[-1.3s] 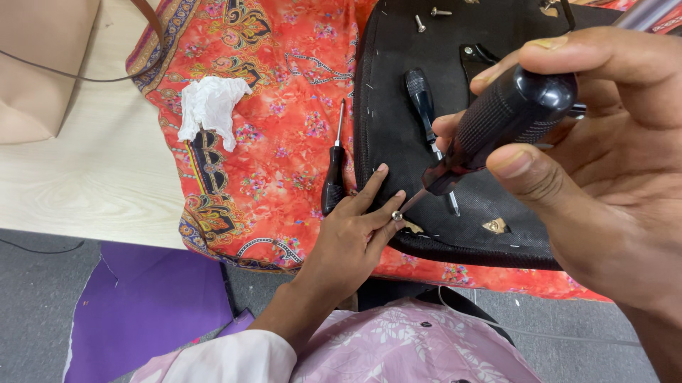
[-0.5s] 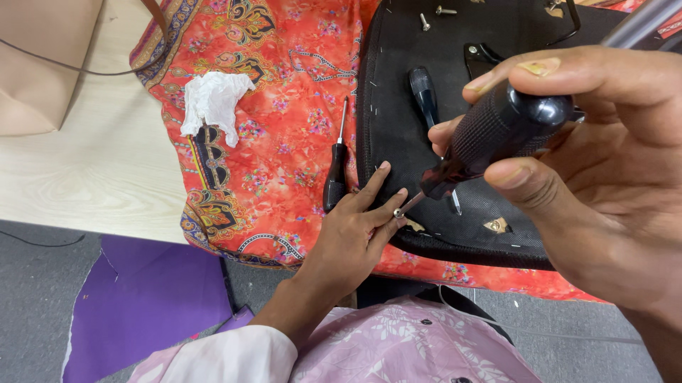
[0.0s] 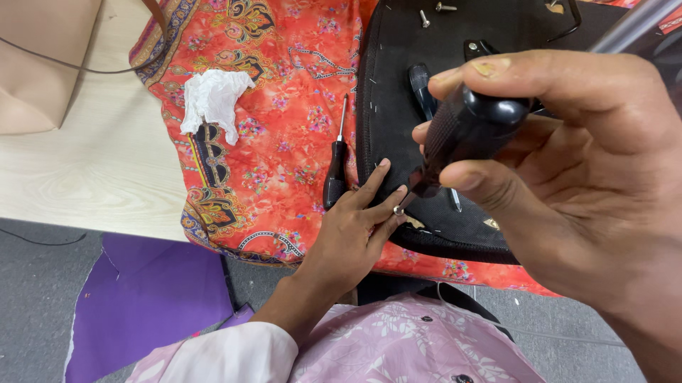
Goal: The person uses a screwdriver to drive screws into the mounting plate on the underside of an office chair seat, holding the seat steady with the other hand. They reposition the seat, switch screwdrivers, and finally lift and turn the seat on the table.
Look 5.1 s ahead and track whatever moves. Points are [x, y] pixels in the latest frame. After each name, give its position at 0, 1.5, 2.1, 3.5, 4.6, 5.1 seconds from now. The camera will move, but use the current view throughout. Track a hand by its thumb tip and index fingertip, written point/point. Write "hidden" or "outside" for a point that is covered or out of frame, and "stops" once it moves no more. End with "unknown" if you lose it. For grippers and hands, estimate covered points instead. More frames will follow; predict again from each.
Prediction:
large screwdriver with dark ribbed handle: [460, 136] [456, 154] [479, 135] [469, 149] [471, 141] [465, 141]
right hand: [454, 174]/[502, 75] [475, 159]/[486, 97] [469, 162]/[527, 67] [467, 182]/[491, 97] [505, 154]/[505, 78] [489, 163]/[485, 78]

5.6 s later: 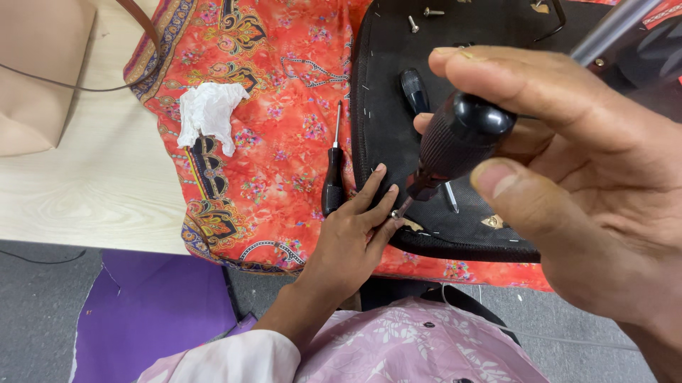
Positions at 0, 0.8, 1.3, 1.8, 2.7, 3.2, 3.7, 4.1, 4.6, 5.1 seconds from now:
large screwdriver with dark ribbed handle: [453, 147] [454, 149] [448, 151] [446, 148] [472, 135] [489, 130] [483, 136] [489, 142] [481, 142] [472, 131]
right hand: [480, 166]/[465, 78] [453, 173]/[476, 91] [460, 178]/[479, 103] [470, 160]/[483, 88] [470, 150]/[519, 86] [490, 144]/[528, 65] [495, 158]/[528, 72] [503, 170]/[517, 83] [494, 174]/[503, 84] [498, 146]/[509, 66]

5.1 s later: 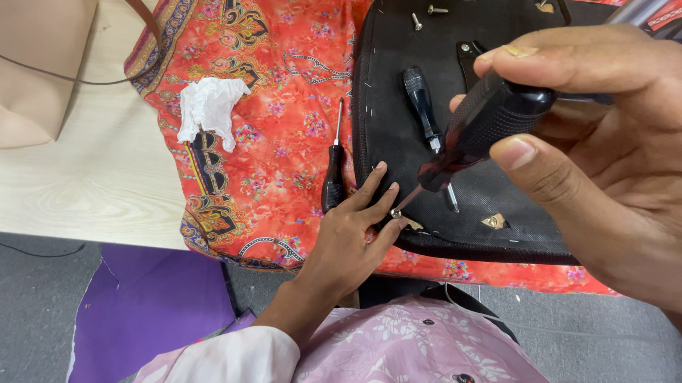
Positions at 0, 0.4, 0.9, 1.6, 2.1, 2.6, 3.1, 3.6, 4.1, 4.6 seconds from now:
large screwdriver with dark ribbed handle: [482, 128] [483, 137] [473, 148] [465, 148] [456, 152] [452, 147] [452, 151] [452, 149] [458, 148] [450, 147]
right hand: [508, 144]/[522, 61] [506, 158]/[518, 84] [505, 166]/[505, 96] [492, 165]/[485, 101] [490, 167]/[470, 103] [486, 164]/[468, 93] [478, 174]/[481, 91] [471, 183]/[504, 104] [454, 181]/[488, 104] [459, 187]/[478, 103]

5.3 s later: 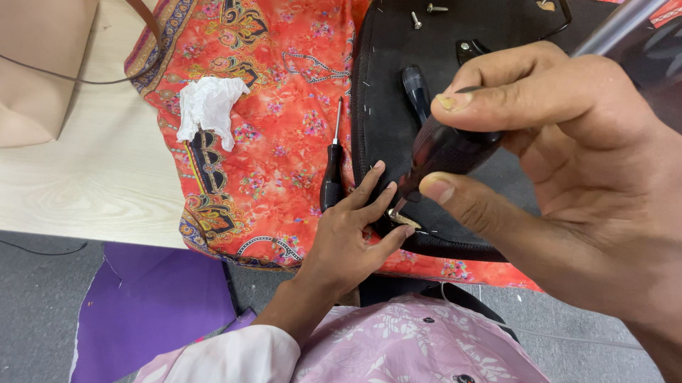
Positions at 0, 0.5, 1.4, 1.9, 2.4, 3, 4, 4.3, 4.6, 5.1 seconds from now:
large screwdriver with dark ribbed handle: [443, 149] [443, 144] [455, 147] [464, 147] [462, 145] [462, 142] [447, 150] [431, 159] [430, 154] [454, 153]
right hand: [438, 196]/[460, 106] [444, 188]/[458, 94] [440, 189]/[488, 93] [463, 176]/[510, 101] [464, 178]/[507, 94] [460, 177]/[486, 98] [429, 193]/[457, 99] [445, 198]/[442, 113] [434, 190]/[442, 103] [433, 196]/[473, 104]

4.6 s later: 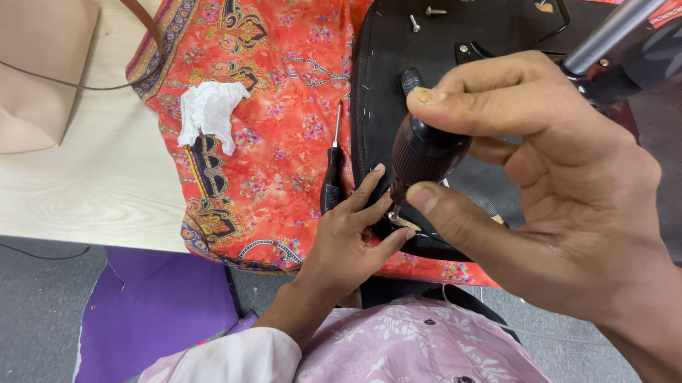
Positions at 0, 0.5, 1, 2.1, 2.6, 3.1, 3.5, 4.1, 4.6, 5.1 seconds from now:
large screwdriver with dark ribbed handle: [423, 155] [447, 155] [445, 163] [444, 154] [443, 150] [427, 160] [424, 165] [417, 172] [437, 157] [425, 166]
right hand: [428, 191]/[434, 105] [427, 197]/[463, 106] [426, 197]/[443, 115] [420, 195]/[472, 105] [442, 187]/[460, 109] [436, 194]/[439, 119] [436, 194]/[431, 122] [436, 200]/[429, 130] [449, 191]/[460, 118] [452, 195]/[448, 124]

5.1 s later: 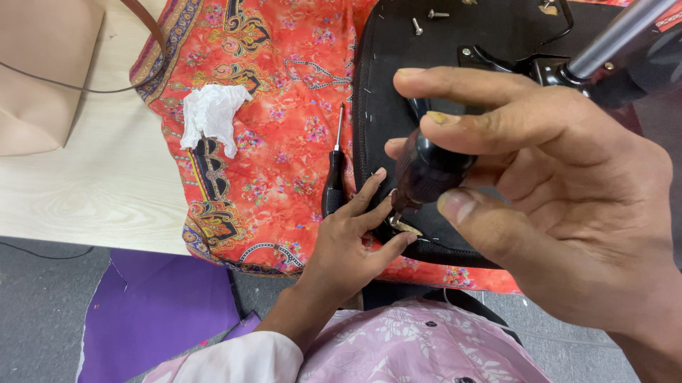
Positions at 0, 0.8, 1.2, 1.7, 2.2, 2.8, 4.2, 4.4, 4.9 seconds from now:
large screwdriver with dark ribbed handle: [427, 171] [455, 162] [451, 171] [453, 171] [473, 182] [476, 180] [446, 178] [442, 182] [456, 170]
left hand: [411, 240]/[400, 194] [413, 242]/[397, 198] [413, 241]/[399, 199] [414, 245]/[399, 201] [418, 243]/[404, 195] [407, 244]/[399, 198] [385, 232]/[400, 199] stops
right hand: [454, 200]/[450, 130] [451, 199]/[476, 120] [448, 200]/[471, 133] [472, 199]/[483, 127] [498, 214]/[525, 145] [495, 213]/[517, 136] [447, 209]/[478, 133] [431, 213]/[472, 143] [449, 203]/[491, 135]

